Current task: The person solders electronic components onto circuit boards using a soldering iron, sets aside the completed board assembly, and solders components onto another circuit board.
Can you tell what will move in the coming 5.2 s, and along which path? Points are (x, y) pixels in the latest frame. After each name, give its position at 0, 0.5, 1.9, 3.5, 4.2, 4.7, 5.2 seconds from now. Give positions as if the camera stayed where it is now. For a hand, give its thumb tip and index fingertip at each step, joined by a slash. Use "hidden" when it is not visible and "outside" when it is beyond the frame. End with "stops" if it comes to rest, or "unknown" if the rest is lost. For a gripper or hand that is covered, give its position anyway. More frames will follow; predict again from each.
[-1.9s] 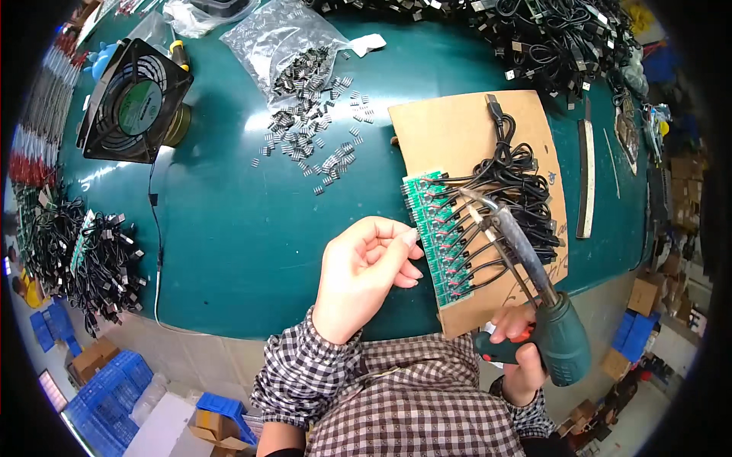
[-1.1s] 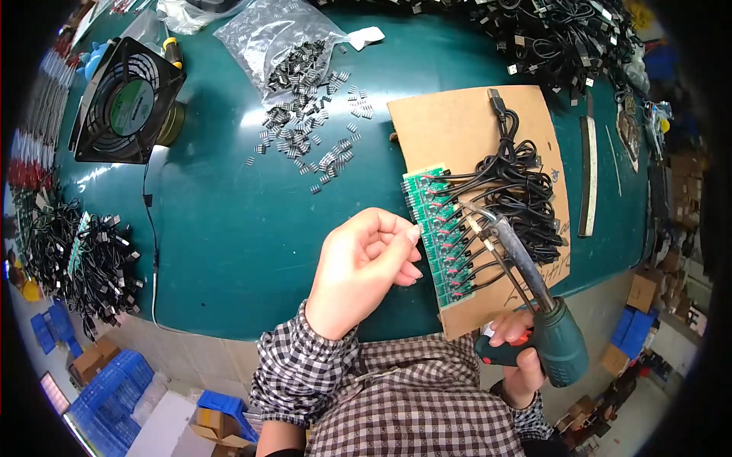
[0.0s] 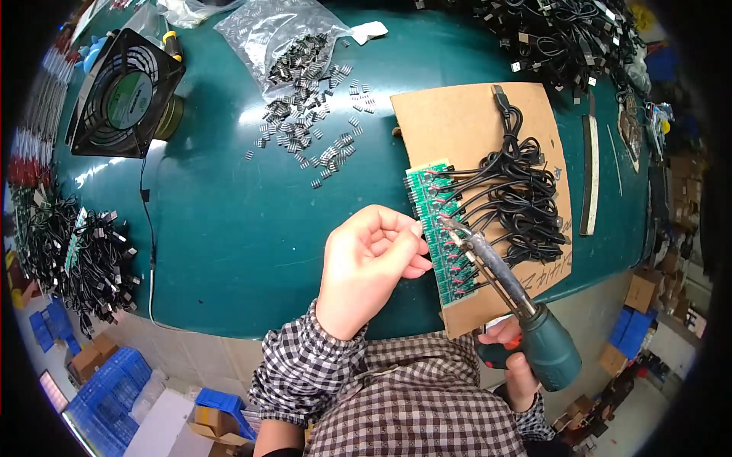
green soldering gun: (538, 323) (532, 320) (528, 317) (536, 321) (660, 218) (564, 317) (532, 308)
small black pin connector: (423, 226) (423, 225) hidden (421, 223) (398, 229) (420, 224) (422, 225)
right hand: (513, 358)/(504, 329) (506, 354)/(500, 335) (504, 352)/(497, 341) (514, 356)/(499, 346) (659, 212)/(656, 210) (557, 350)/(535, 324) (513, 349)/(500, 332)

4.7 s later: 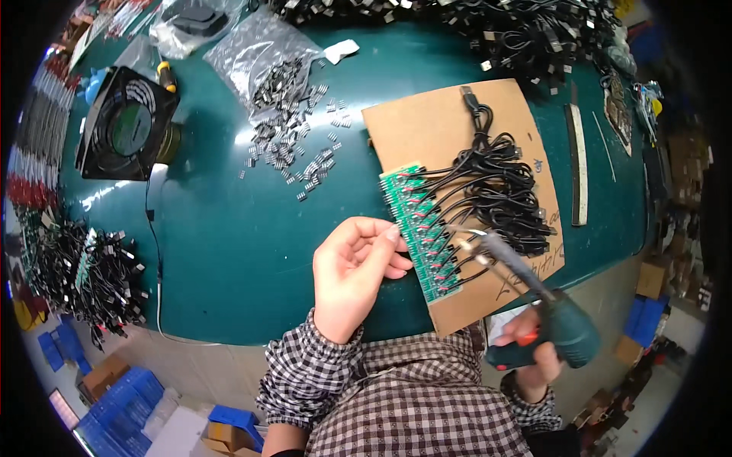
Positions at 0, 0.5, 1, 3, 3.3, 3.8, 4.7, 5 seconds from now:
green soldering gun: (556, 311) (521, 304) (517, 306) (529, 308) (524, 306) (527, 307) (551, 297) (551, 296)
right hand: (549, 345)/(527, 320) (502, 346)/(491, 330) (497, 348)/(490, 330) (507, 347)/(495, 333) (503, 345)/(494, 328) (504, 345)/(499, 313) (535, 339)/(519, 316) (536, 336)/(523, 306)

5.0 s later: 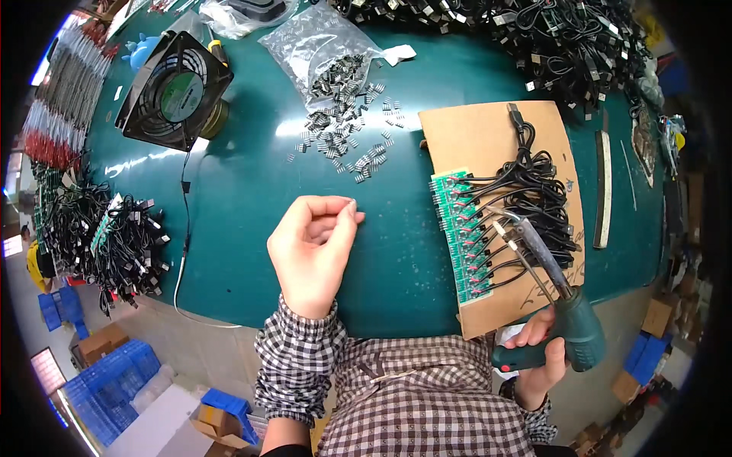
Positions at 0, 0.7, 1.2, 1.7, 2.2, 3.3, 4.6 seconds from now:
green soldering gun: (572, 306) (553, 275) (545, 290) (577, 301) (556, 326) (539, 328) (542, 328)
small black pin connector: (353, 202) (486, 315) (481, 321) (440, 242) stops
left hand: (349, 209)/(342, 208) (477, 305)/(473, 272) (473, 324)/(482, 321) (435, 248)/(435, 247) (441, 242)/(440, 246) stops
right hand: (556, 343)/(544, 315) (490, 317)/(503, 290) (489, 319)/(498, 300) (526, 335)/(542, 305) (537, 359)/(525, 326) (515, 359)/(507, 347) (525, 358)/(510, 344)

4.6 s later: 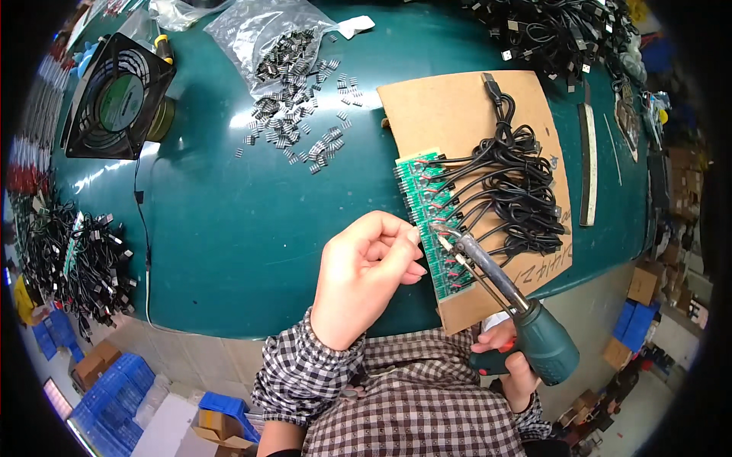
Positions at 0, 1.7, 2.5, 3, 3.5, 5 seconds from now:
green soldering gun: (532, 319) (527, 315) (534, 322) (532, 322) (529, 321) (571, 302)
left hand: (414, 232)/(415, 239) (411, 232)/(415, 238) (411, 231)/(413, 238) (412, 231)/(414, 239) (411, 231)/(414, 238) (307, 180)/(297, 172)
right hand: (515, 354)/(497, 336) (510, 353)/(497, 327) (513, 358)/(503, 332) (512, 360)/(500, 331) (511, 359)/(500, 325) (562, 345)/(536, 316)

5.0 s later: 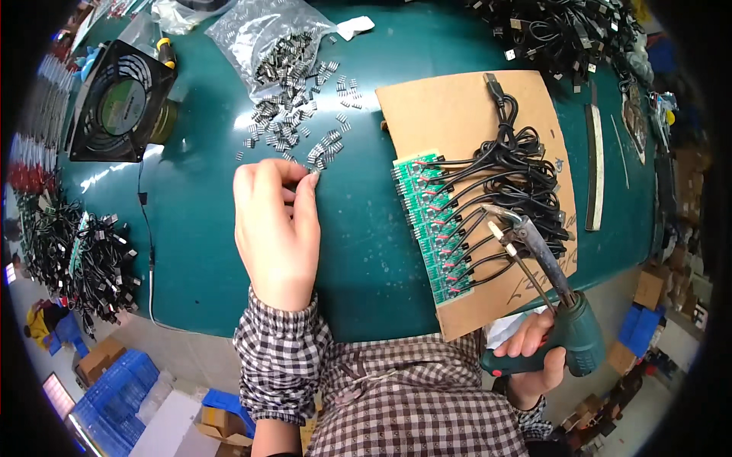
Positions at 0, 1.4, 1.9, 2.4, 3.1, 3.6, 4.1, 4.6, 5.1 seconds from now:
green soldering gun: (573, 311) (563, 309) (550, 316) (550, 316) (539, 309) (561, 320) (554, 330) (536, 338) (532, 338)
small black pin connector: (317, 170) (446, 313) (477, 333) (473, 332) (451, 327) (420, 247) stops
left hand: (307, 183)/(298, 175) (422, 313)/(423, 300) (454, 332)/(458, 305) (458, 344)/(458, 334) (435, 332)/(431, 322) (416, 251)/(413, 255) stops
right hand: (563, 354)/(537, 324) (518, 361)/(516, 310) (466, 341)/(491, 325) (471, 338)/(494, 329) (465, 340)/(483, 326) (510, 357)/(526, 320) (522, 369)/(520, 332) (516, 373)/(500, 343) (512, 374)/(497, 346)

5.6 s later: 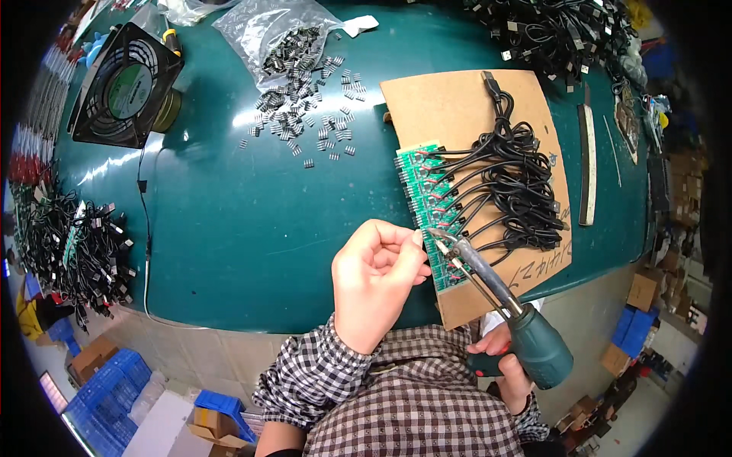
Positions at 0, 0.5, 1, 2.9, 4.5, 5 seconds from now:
green soldering gun: (526, 323) (524, 322) (524, 326) (530, 325) (534, 326) (564, 312)
right hand: (506, 358)/(492, 345) (502, 356)/(490, 348) (502, 360)/(488, 353) (512, 358)/(499, 331) (513, 364)/(500, 334) (548, 352)/(529, 332)

